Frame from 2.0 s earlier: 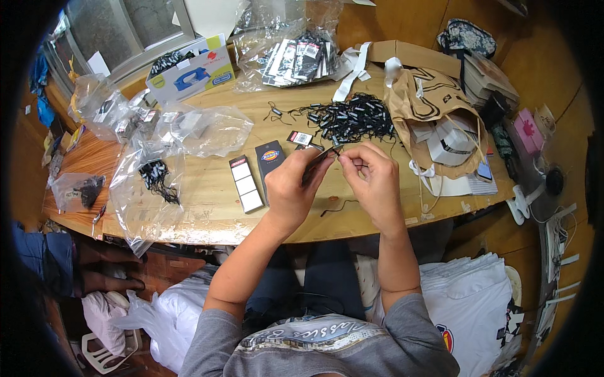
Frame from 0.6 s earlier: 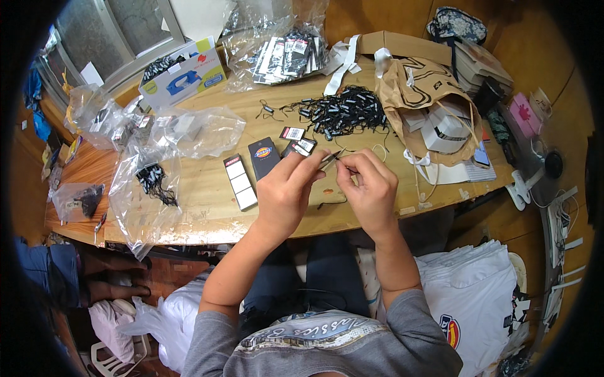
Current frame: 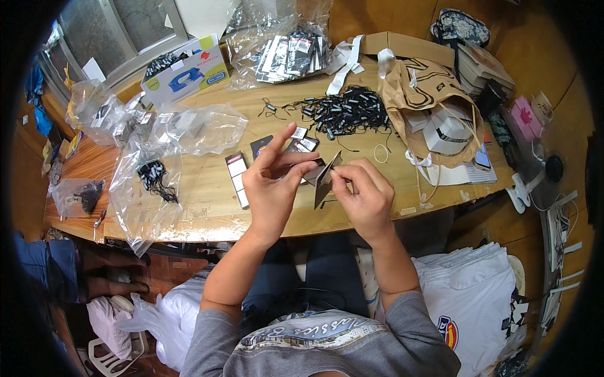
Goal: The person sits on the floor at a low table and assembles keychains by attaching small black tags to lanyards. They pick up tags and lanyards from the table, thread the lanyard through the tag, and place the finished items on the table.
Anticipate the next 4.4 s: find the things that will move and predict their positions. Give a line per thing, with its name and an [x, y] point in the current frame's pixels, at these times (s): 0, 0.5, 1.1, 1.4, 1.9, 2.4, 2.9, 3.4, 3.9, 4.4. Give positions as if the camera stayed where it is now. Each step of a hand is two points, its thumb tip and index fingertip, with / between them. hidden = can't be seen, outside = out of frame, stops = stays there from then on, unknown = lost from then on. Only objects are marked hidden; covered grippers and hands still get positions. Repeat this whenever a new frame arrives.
bunch of black and white hang tags: [324, 179] [326, 174] [325, 182] [321, 186] [268, 230] [249, 284] [247, 252] [237, 267] stops
black cord with plastic seal: [343, 185] [343, 186] [342, 183] [338, 190] [346, 213] [293, 257] [285, 223] [292, 234] [293, 241] [289, 250]
left hand: [311, 164]/[294, 126] [320, 178]/[323, 163] [325, 182]/[330, 171] [323, 182]/[329, 163] [252, 210]/[236, 206] [276, 243]/[258, 241] [243, 228]/[238, 215] [265, 242]/[265, 228] [279, 248]/[272, 221] [286, 254]/[281, 222]
right hand: [335, 176]/[342, 174] [338, 179]/[343, 174] [341, 180]/[345, 174] [335, 191]/[339, 184] [332, 212]/[326, 204] [306, 251]/[300, 247] [303, 217]/[298, 212] [304, 231]/[297, 219] [307, 230]/[302, 228] [300, 239]/[299, 238]

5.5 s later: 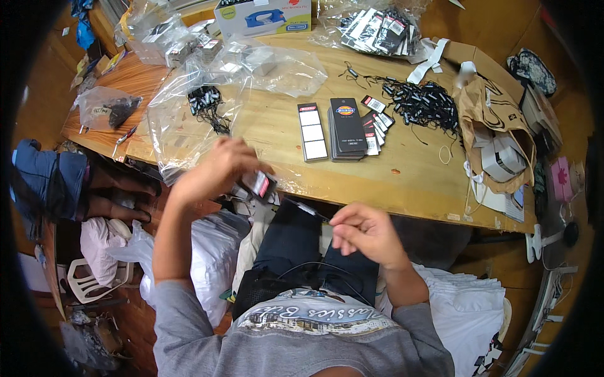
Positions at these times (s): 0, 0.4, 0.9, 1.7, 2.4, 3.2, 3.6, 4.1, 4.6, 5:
bunch of black and white hang tags: [258, 186] [276, 147] stops
black cord with plastic seal: [307, 208] [275, 195] stops
narrow tag with white panels: [312, 132] [312, 132] [315, 125] [326, 119] [382, 91] [370, 151] [371, 168] [418, 178] [415, 173] [396, 168]
black Dickies logo tag: [348, 125] [348, 125] [345, 124] [334, 112] [385, 120] [363, 163] [364, 177] [418, 185] [415, 180] [395, 176]
small barcode tag: [374, 104] [374, 104] [373, 103] [373, 103] [387, 99] [366, 149] [368, 166] [424, 171] [420, 167] [400, 160]
black cord with plastic seal: hidden hidden hidden hidden hidden [419, 170] [423, 166] [441, 135] [434, 136] [453, 147]
left hand: [257, 195]/[279, 189] [279, 135]/[290, 131] [307, 131]/[303, 94] [329, 89]/[328, 92] [379, 90]/[375, 94] [360, 138]/[360, 135] [363, 157]/[363, 153] [421, 162]/[421, 159] [422, 158]/[420, 159] [400, 151]/[399, 150]
right hand: [339, 228]/[335, 222] [332, 225]/[336, 217] [351, 130]/[346, 92] [364, 96]/[371, 90] [398, 86]/[402, 87] [429, 160]/[433, 156] [428, 169]/[431, 161] [449, 129]/[446, 127] [470, 100]/[460, 94] [493, 109]/[488, 93]

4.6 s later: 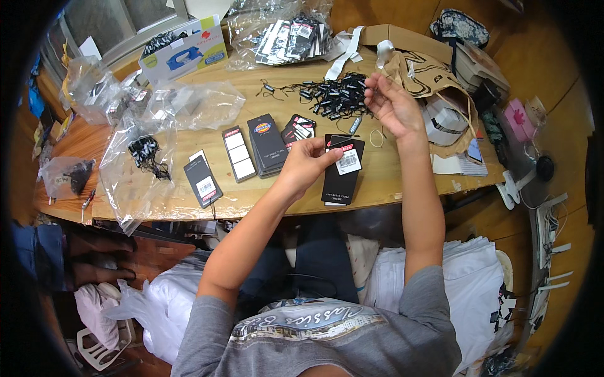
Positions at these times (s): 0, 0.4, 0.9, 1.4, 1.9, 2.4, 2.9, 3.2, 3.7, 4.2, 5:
narrow tag with white panels: [332, 168] [310, 169] [292, 162] [304, 170] [305, 179] [286, 173] [312, 180] [318, 195] [290, 186] [318, 183] [303, 201]
black Dickies logo tag: [342, 173] [321, 175] [307, 171] [306, 170] [305, 182] [302, 171] [318, 177] [326, 177] [314, 179] [319, 176] [309, 202]
small barcode tag: [346, 159] [323, 159] [318, 153] [322, 162] [322, 177] [322, 178] [328, 172] [333, 180] [318, 179] [326, 180] [315, 203]
black cord with plastic seal: [356, 124] [366, 130] [356, 166] [357, 171] [356, 173] [349, 183] [349, 186] [346, 189] [342, 191] [344, 195] [329, 204]
left hand: [344, 150]/[345, 151] [320, 150]/[321, 150] [315, 164]/[311, 144] [311, 172]/[317, 154] [311, 190]/[326, 163] [297, 177]/[297, 168] [301, 188]/[318, 167] [300, 193]/[321, 173] [299, 184]/[304, 170] [304, 196]/[316, 181] [257, 180]/[256, 177]
right hand: [383, 78]/[373, 75] [396, 78]/[389, 64] [333, 159]/[333, 153] [335, 164]/[341, 164] [340, 164]/[344, 164] [333, 173]/[335, 171] [334, 179]/[337, 180] [331, 181]/[336, 182] [324, 184]/[329, 184] [328, 190]/[335, 188] [331, 207]/[325, 199]

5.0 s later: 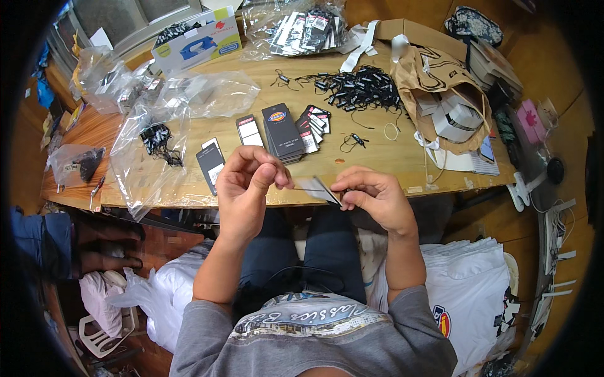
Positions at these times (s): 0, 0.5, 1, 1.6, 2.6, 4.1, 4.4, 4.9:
narrow tag with white panels: [317, 189] [323, 200] [308, 203] hidden [230, 255] [221, 174] stops
black Dickies logo tag: [323, 190] [329, 199] [312, 202] hidden [237, 251] [215, 171] stops
small barcode tag: [329, 191] [336, 196] hidden hidden [270, 239] [224, 191] stops
black cord with plastic seal: [343, 193] [354, 184] [347, 188] [335, 201] [295, 201] [234, 213] stops
narrow tag with white panels: [250, 134] [250, 134] [250, 134] [250, 134] [250, 134] [251, 128] [249, 120] [256, 136]
black Dickies logo tag: [282, 129] [282, 129] [282, 129] [282, 129] [282, 129] [285, 122] [275, 115] [268, 134]
left hand: [272, 166]/[271, 163] [325, 193]/[332, 175] [327, 195]/[326, 174] [332, 209]/[329, 162] [232, 245]/[298, 223] [248, 119]/[236, 98] [254, 102]/[255, 94] [259, 116]/[262, 109]
right hand: [345, 197]/[339, 189] [351, 193]/[353, 173] [347, 193]/[350, 178] [340, 202]/[341, 191] [303, 201]/[299, 194] [279, 112]/[276, 94] [278, 86]/[279, 82] [314, 141]/[313, 123]

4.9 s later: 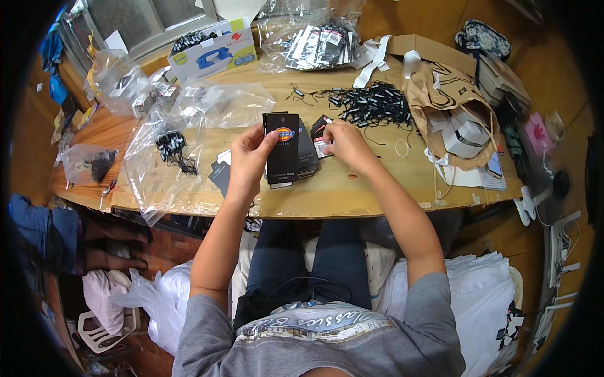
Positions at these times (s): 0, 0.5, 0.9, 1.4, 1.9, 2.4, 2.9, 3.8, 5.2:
black cord with plastic seal: [364, 157] [364, 157] [364, 157] [358, 144] [373, 155] [366, 154] [379, 193] [364, 235] [362, 230]
narrow tag with white panels: [272, 151] [274, 157] [318, 148] [298, 154] [304, 169] [324, 180] [336, 213] [322, 252] [298, 222]
black Dickies logo tag: [282, 148] [285, 155] [330, 156] [308, 167] [313, 181] [332, 192] [309, 217] [305, 254] [313, 220]
small barcode tag: [324, 147] [329, 130] [340, 137] [318, 145] [325, 162] [345, 178] [335, 216] [322, 249] [340, 224]
left hand: [275, 131]/[278, 123] [280, 141]/[280, 130] [330, 139]/[325, 128] [308, 149]/[306, 139] [313, 165]/[312, 154] [339, 179]/[341, 165] [318, 209]/[321, 188] [311, 246]/[312, 226] [309, 229]/[314, 204]
right hand: [327, 156]/[326, 138] [330, 129]/[330, 119] [352, 126]/[353, 117] [386, 160]/[386, 156] [404, 160]/[404, 155] [372, 151]/[374, 151] [391, 195]/[392, 189] [371, 210]/[364, 205] [347, 221]/[353, 221]

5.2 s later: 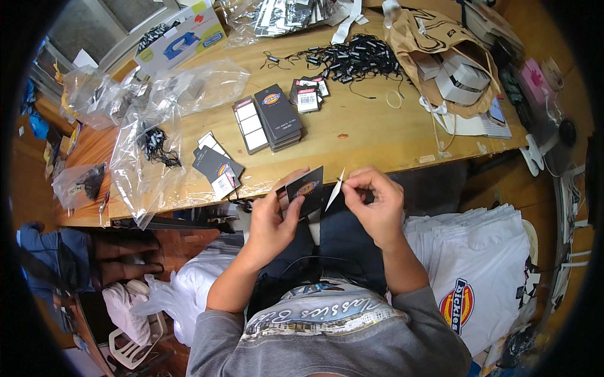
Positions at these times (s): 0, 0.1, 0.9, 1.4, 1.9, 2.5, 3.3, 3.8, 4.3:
black cord with plastic seal: [362, 194] [360, 199] [355, 196] [344, 203] [345, 206] [333, 202] [331, 200] [326, 198] [325, 196]
narrow tag with white panels: [286, 196] [284, 196] [310, 199] [304, 197] [303, 213] [289, 201] [292, 214] [298, 222] [296, 228]
black Dickies logo tag: [306, 191] [309, 190] [323, 200] [312, 198] [308, 209] [293, 200] [298, 213] [301, 223] [300, 230]
small barcode tag: [335, 191] [329, 196] [329, 190] [316, 196] [317, 197] [296, 199] [306, 214] [305, 224] [303, 231]
left hand: [303, 202]/[304, 173] [301, 199]/[300, 173] [303, 205]/[307, 186] [297, 200]/[297, 188] [304, 206]/[309, 192] [281, 202]/[277, 199] [288, 203]/[289, 198] [311, 201]/[307, 174] [319, 206]/[313, 171]
right hand: [344, 187]/[351, 186] [339, 191]/[347, 190] [338, 190]/[344, 187] [323, 200]/[328, 196] [324, 203]/[330, 199] [336, 207]/[334, 199] [337, 199]/[330, 190] [333, 192]/[334, 184] [332, 194]/[336, 186]

